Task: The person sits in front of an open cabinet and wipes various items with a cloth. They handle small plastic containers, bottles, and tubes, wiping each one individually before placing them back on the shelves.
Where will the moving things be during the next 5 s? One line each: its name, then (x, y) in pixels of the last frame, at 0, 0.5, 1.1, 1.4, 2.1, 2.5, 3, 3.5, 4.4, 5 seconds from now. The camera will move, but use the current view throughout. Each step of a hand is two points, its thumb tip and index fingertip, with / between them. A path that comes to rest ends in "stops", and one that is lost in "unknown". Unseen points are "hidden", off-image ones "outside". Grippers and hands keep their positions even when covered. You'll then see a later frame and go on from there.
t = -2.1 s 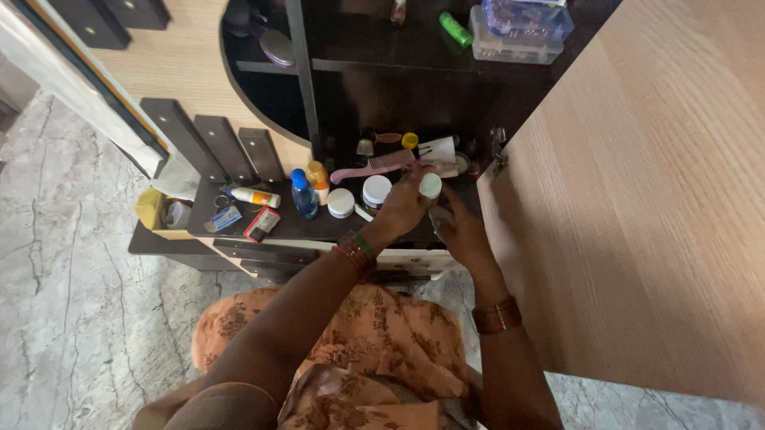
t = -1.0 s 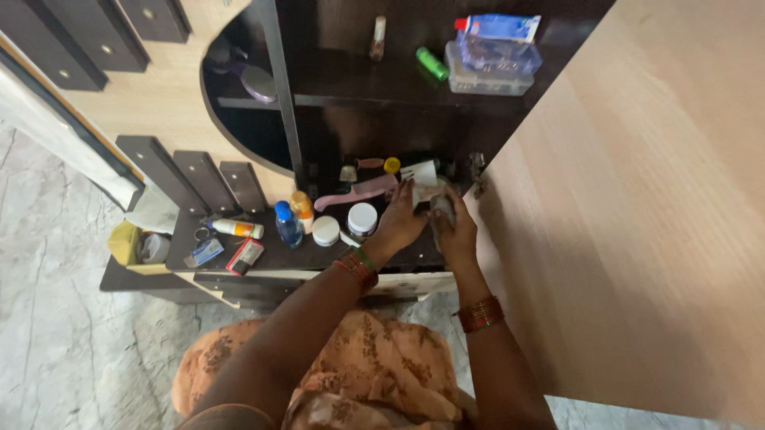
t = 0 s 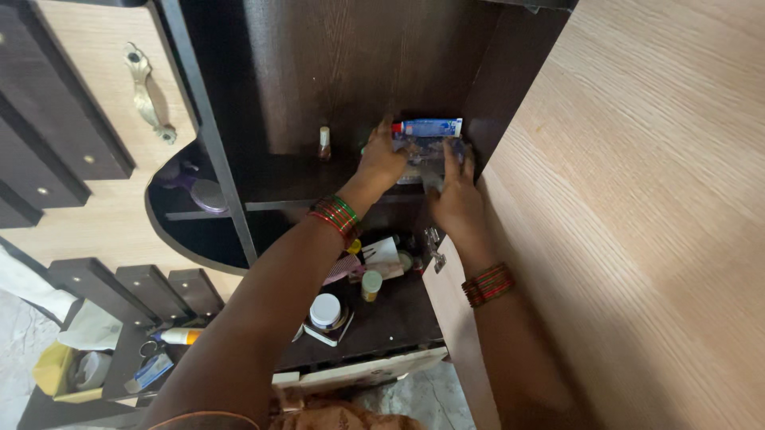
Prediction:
grey wiping cloth: (432, 179) (434, 188) (441, 191) (439, 191) (441, 228) (441, 339) hidden hidden hidden hidden
purple translucent jewellery box: (433, 150) (436, 158) (439, 157) (435, 160) (427, 189) (421, 298) (411, 337) (398, 333) (389, 337) (389, 337)
blue tube with red cap: (429, 128) (429, 128) (421, 131) (420, 134) (392, 160) (387, 258) (388, 314) (382, 314) (382, 298) (385, 305)
small green tube: hidden hidden hidden (362, 134) (338, 167) stops
thin gold chain: hidden hidden hidden hidden (439, 156) (426, 257) hidden hidden hidden hidden
small white card with gold clips: hidden hidden (450, 141) (446, 145) (429, 163) (418, 271) (408, 318) (398, 317) hidden hidden
left hand: (408, 148)/(385, 115) (415, 158)/(398, 116) (404, 140)/(396, 129) (405, 143)/(393, 132) (384, 174)/(371, 165) (375, 279)/(366, 269) (383, 329)/(372, 319) (378, 325)/(366, 315) (386, 308)/(375, 286) (393, 318)/(389, 310)
right hand: (429, 186)/(448, 136) (433, 194)/(441, 156) (444, 205)/(445, 167) (442, 199)/(442, 169) (433, 226)/(430, 195) (430, 331)/(425, 309) (423, 366)/(416, 348) (408, 366)/(400, 341) (407, 315)/(399, 311) (393, 332)/(395, 317)

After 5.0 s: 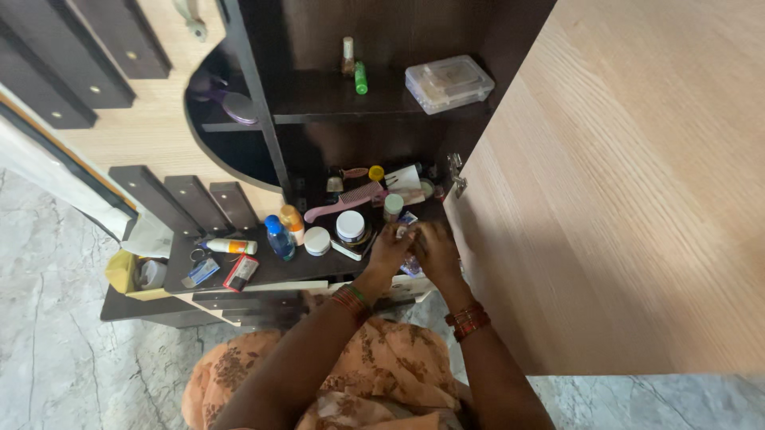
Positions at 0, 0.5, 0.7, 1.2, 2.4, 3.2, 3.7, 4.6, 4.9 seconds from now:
grey wiping cloth: hidden hidden (443, 241) (430, 228) (263, 112) (262, 64) (249, 97) (278, 203) (297, 231)
thin gold chain: hidden (427, 226) (432, 222) (409, 222) (218, 107) (219, 60) (198, 107) hidden hidden
small white card with gold clips: hidden (406, 228) (409, 233) (390, 252) (160, 15) hidden hidden (260, 211) (245, 220)
left hand: (414, 232)/(410, 226) (402, 231)/(404, 222) (397, 226)/(401, 224) (385, 231)/(390, 229) (187, 11)/(185, 10) outside (153, 8)/(151, 4) (264, 203)/(252, 196) (208, 237)/(198, 243)
right hand: (414, 242)/(416, 228) (435, 229)/(429, 224) (445, 219)/(439, 214) (430, 205)/(423, 197) (232, 78)/(239, 73) (236, 26)/(248, 28) (221, 72)/(230, 66) (255, 196)/(260, 191) (269, 214)/(274, 209)

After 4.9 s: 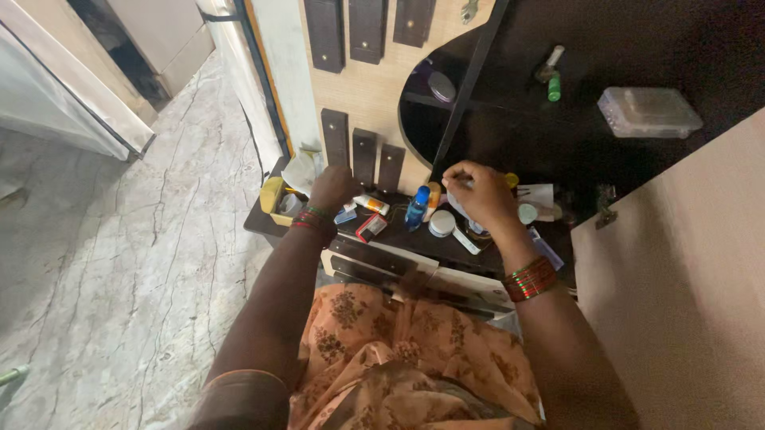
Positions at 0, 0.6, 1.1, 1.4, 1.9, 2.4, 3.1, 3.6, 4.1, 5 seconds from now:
grey wiping cloth: (461, 205) (433, 209) (539, 247) (567, 280) (549, 279) (539, 274) (585, 283) (491, 273) (515, 280) (559, 258)
purple translucent jewellery box: (544, 251) (544, 251) (544, 251) (544, 251) (542, 260) (541, 262) (560, 262) (524, 264) (532, 271) (553, 300)
small white card with gold clips: (404, 182) (369, 189) (346, 193) stops
left hand: (359, 187)/(349, 189) (367, 174)/(356, 169) (477, 216)/(479, 208) (519, 266)/(517, 250) (515, 269)/(511, 245) (508, 260)/(509, 259) (516, 238)/(552, 248) (487, 252)/(515, 256) (489, 249)/(525, 260) (524, 278)/(545, 269)
right hand: (445, 182)/(448, 179) (421, 194)/(424, 193) (543, 220)/(542, 219) (580, 258)/(569, 258) (550, 279)/(561, 266) (537, 280)/(553, 261) (579, 291)/(603, 266) (492, 298)/(490, 272) (515, 299)/(511, 280) (559, 273)/(559, 255)

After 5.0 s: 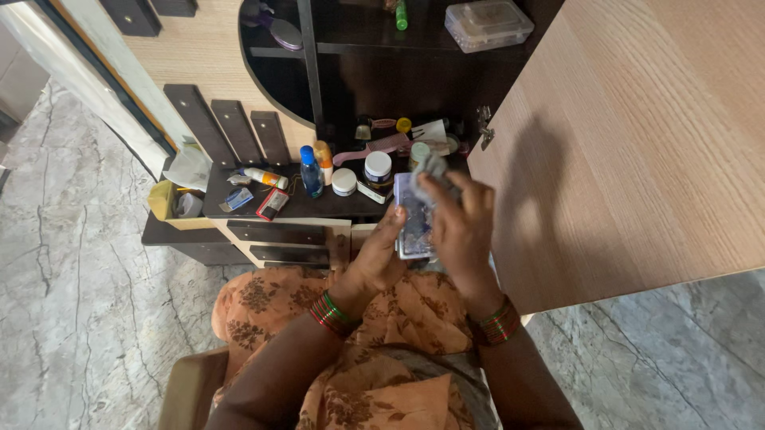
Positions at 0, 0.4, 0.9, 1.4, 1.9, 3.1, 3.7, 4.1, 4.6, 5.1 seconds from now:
grey wiping cloth: (430, 179) (476, 174) (472, 181) (470, 174) (452, 187) (460, 195) (478, 183) (481, 198) (482, 194) (431, 250)
purple translucent jewellery box: (416, 216) (416, 215) (417, 203) (403, 198) (392, 192) (413, 191) (412, 208) (405, 196) stops
left hand: (400, 207)/(424, 194) (419, 217)/(419, 198) (419, 209)/(420, 191) (402, 188)/(404, 173) (378, 165)/(388, 157) (395, 180)/(389, 163) (390, 193)/(409, 186) (383, 187)/(396, 163) (365, 175)/(396, 168) (358, 171)/(389, 166)
right hand: (435, 193)/(428, 176) (484, 184)/(473, 151) (498, 194)/(469, 186) (492, 187)/(467, 173) (467, 198)/(449, 183) (446, 206)/(452, 175) (511, 180)/(477, 168) (480, 195)/(485, 178) (473, 197)/(475, 175) (421, 233)/(413, 225)

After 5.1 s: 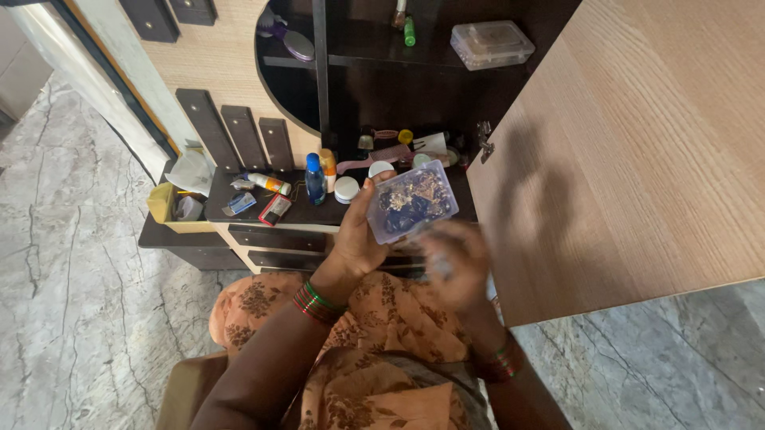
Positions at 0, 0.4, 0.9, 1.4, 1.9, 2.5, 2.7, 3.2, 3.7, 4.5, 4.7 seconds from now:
grey wiping cloth: (435, 258) (461, 228) (432, 233) (479, 216) (417, 234) (418, 240) (440, 233) (424, 234) (439, 229) (488, 223) (489, 223)
purple translucent jewellery box: (411, 202) (410, 204) (416, 200) (415, 199) (427, 197) (436, 204) (429, 221) (452, 228) (450, 236) (453, 250) (446, 260)
left hand: (366, 179)/(395, 175) (356, 181)/(399, 179) (361, 181)/(407, 184) (367, 185)/(407, 188) (380, 180)/(421, 189) (390, 197)/(415, 189) (391, 206)/(420, 198) (397, 210)/(437, 208) (412, 213)/(443, 220) (439, 250)/(435, 239) (450, 248)/(450, 240)
right hand: (424, 242)/(418, 233) (444, 226)/(442, 217) (432, 236)/(425, 223) (464, 220)/(467, 207) (413, 252)/(406, 240) (423, 243)/(420, 223) (441, 240)/(436, 219) (424, 249)/(421, 229) (439, 242)/(441, 221) (480, 231)/(474, 218) (487, 221)/(477, 223)

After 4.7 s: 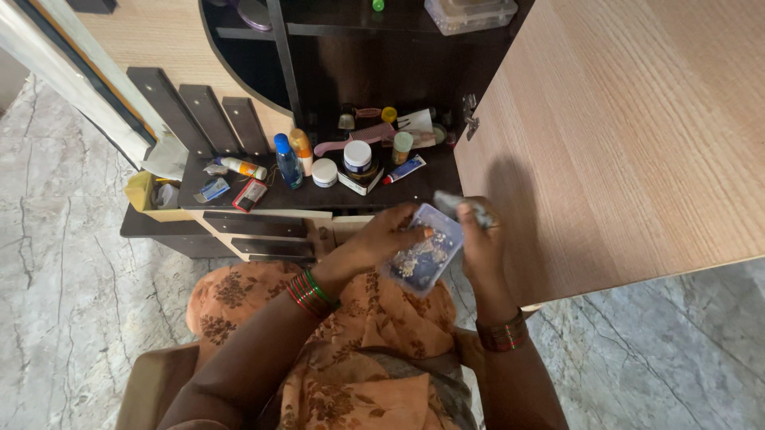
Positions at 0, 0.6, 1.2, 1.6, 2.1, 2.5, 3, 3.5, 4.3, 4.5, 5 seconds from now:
grey wiping cloth: (466, 209) (463, 202) (474, 202) (494, 206) (407, 234) (451, 213) (449, 216) (428, 218) (506, 212) (520, 210) (494, 215)
purple translucent jewellery box: (422, 248) (395, 197) (419, 215) (420, 216) (424, 227) (423, 234) (420, 234) (404, 215) (422, 214) stops
left hand: (425, 236)/(427, 227) (381, 189)/(371, 171) (399, 211)/(407, 194) (389, 201)/(408, 188) (386, 204)/(421, 206) (394, 214)/(414, 209) (388, 214)/(409, 208) (365, 197)/(391, 194) (396, 201)/(410, 198) (407, 199)/(423, 197) (408, 193)/(422, 193)
right hand: (463, 206)/(455, 209) (453, 206)/(461, 192) (463, 204)/(467, 187) (480, 209)/(481, 197) (404, 233)/(408, 210) (444, 211)/(445, 194) (440, 213)/(440, 201) (421, 225)/(417, 210) (500, 209)/(505, 195) (518, 210)/(524, 194) (494, 217)/(503, 195)

